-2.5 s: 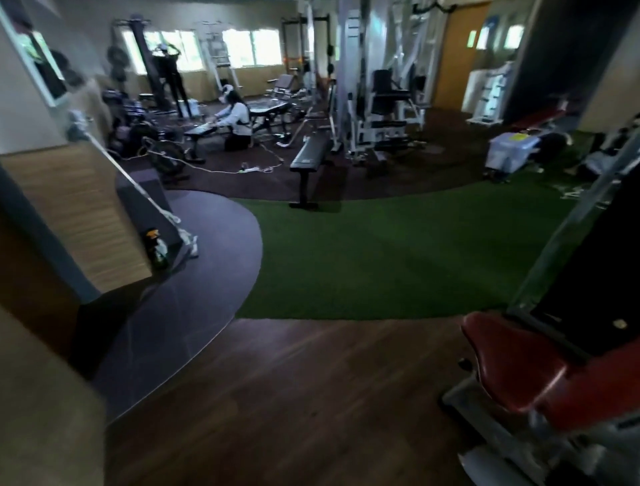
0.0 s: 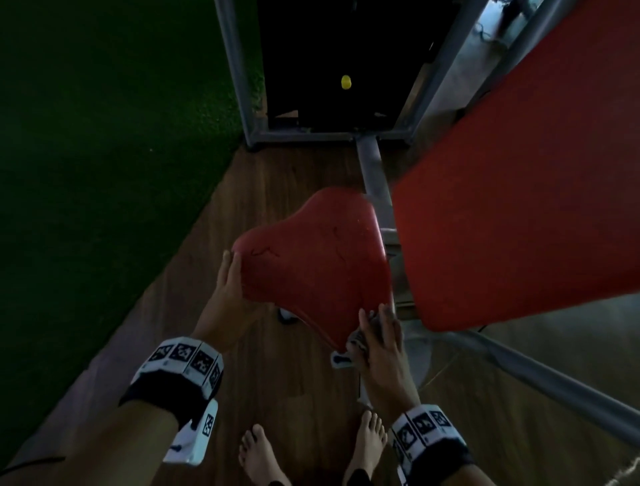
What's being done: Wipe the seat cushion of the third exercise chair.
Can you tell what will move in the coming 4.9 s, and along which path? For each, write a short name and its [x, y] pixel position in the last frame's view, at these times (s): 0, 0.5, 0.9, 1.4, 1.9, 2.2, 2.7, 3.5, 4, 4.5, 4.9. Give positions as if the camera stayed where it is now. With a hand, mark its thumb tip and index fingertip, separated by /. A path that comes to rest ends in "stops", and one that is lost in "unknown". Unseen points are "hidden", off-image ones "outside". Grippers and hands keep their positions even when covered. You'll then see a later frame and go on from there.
gray cleaning cloth: [360, 339] [361, 330] [356, 329] [353, 328] [354, 313] [353, 313] [327, 289] [344, 291] [326, 269] [367, 306] [380, 296]
right hand: [350, 346]/[363, 310] [353, 340]/[362, 320] [353, 342]/[360, 315] [348, 340]/[360, 315] [348, 314]/[361, 292] [346, 326]/[360, 300] [300, 309]/[304, 276] [318, 304]/[326, 274] [298, 280]/[307, 249] [348, 322]/[360, 291] [374, 297]/[397, 278]

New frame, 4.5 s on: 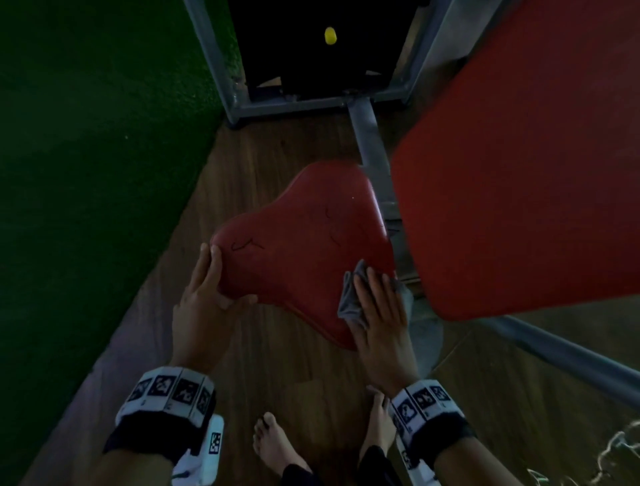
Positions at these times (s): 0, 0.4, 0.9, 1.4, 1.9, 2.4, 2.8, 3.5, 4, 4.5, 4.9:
gray cleaning cloth: [368, 296] [382, 283] [383, 278] [377, 236] [372, 225] [360, 191] [356, 187] [362, 261] [358, 257] [355, 238] [362, 239]
right hand: [348, 315]/[360, 278] [376, 285]/[401, 261] [377, 284]/[399, 259] [374, 236]/[388, 217] [370, 214]/[377, 205] [356, 186]/[366, 174] [355, 176]/[362, 173] [365, 283]/[369, 243] [354, 259]/[363, 237] [351, 247]/[358, 223] [358, 244]/[366, 220]

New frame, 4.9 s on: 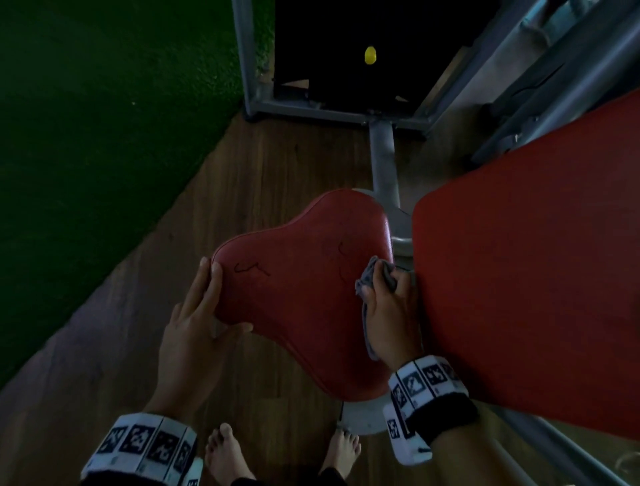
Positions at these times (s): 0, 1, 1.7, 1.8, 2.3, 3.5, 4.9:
gray cleaning cloth: [372, 283] [346, 291] [338, 282] [342, 260] [340, 260] [318, 188] [301, 207]
right hand: [367, 288]/[379, 263] [341, 311]/[345, 279] [332, 299]/[341, 266] [333, 279]/[344, 248] [335, 274]/[342, 244] [320, 184]/[313, 191] [291, 215]/[284, 214]

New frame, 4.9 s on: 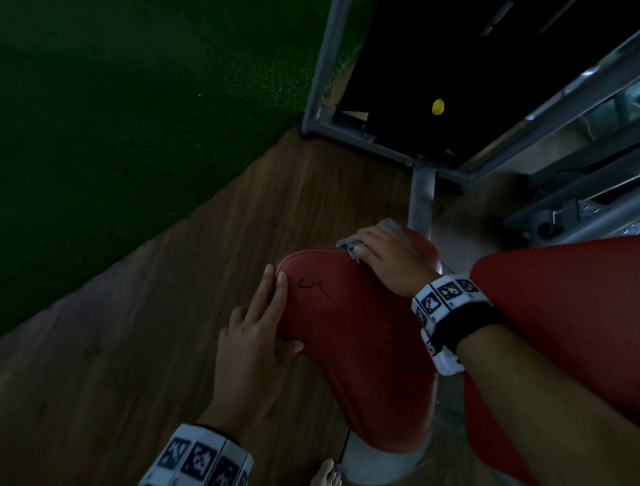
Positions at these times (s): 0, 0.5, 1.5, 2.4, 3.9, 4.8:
gray cleaning cloth: [368, 238] [306, 246] [332, 322] [320, 311] [325, 277] [340, 302]
left hand: [302, 343]/[282, 272] [282, 342]/[269, 294] [276, 326]/[271, 299] [273, 324]/[269, 299] [255, 317]/[265, 294] [262, 321]/[269, 296]
right hand: [358, 243]/[348, 239] [311, 243]/[301, 243] [321, 346]/[331, 303] [310, 332]/[318, 292] [304, 291]/[313, 255] [308, 318]/[311, 281]

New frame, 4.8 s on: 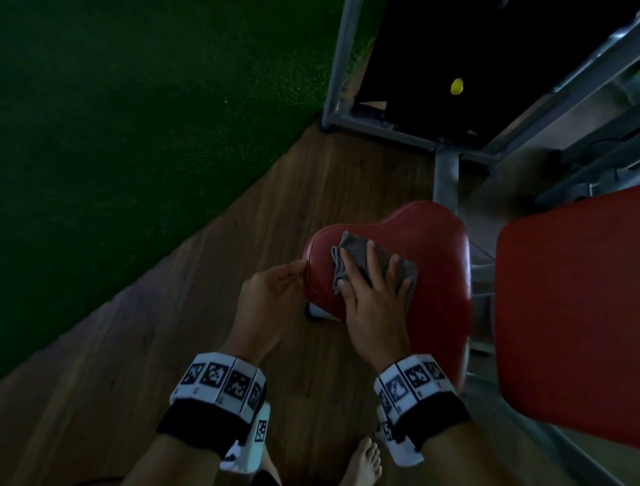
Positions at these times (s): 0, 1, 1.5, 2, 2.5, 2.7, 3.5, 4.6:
gray cleaning cloth: [372, 266] [375, 259] [339, 259] [332, 262] [329, 265] [326, 250] [339, 307] [368, 333]
left hand: [303, 284]/[308, 264] [411, 282]/[378, 236] [351, 266]/[325, 220] [342, 264]/[310, 229] [340, 268]/[304, 236] [339, 251]/[299, 223] [343, 310]/[305, 289] [380, 336]/[333, 310]
right hand: [344, 280]/[344, 249] [445, 332]/[466, 309] [444, 333]/[468, 307] [439, 331]/[468, 306] [442, 332]/[475, 306] [442, 333]/[470, 306] [442, 355]/[471, 319] [452, 360]/[474, 320]

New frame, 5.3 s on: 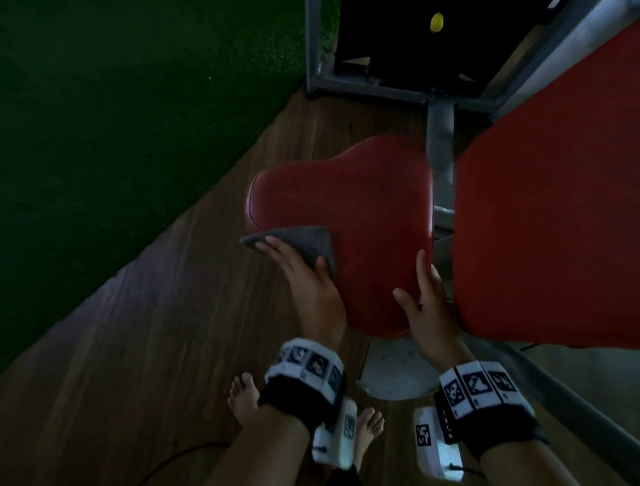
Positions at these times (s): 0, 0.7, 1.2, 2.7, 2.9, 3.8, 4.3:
gray cleaning cloth: [300, 248] [334, 282] [325, 260] [367, 291] [371, 296] [373, 306] [370, 306]
left hand: [321, 256]/[270, 235] [355, 294]/[307, 264] [355, 275]/[323, 243] [286, 206]/[285, 161] [284, 208]/[285, 162] [279, 213]/[284, 166] [279, 213]/[284, 165]
right hand: [397, 285]/[425, 246] [398, 287]/[426, 248] [399, 285]/[427, 248] [373, 275]/[425, 279] [380, 281]/[434, 297] [380, 299]/[425, 303] [379, 298]/[425, 297]

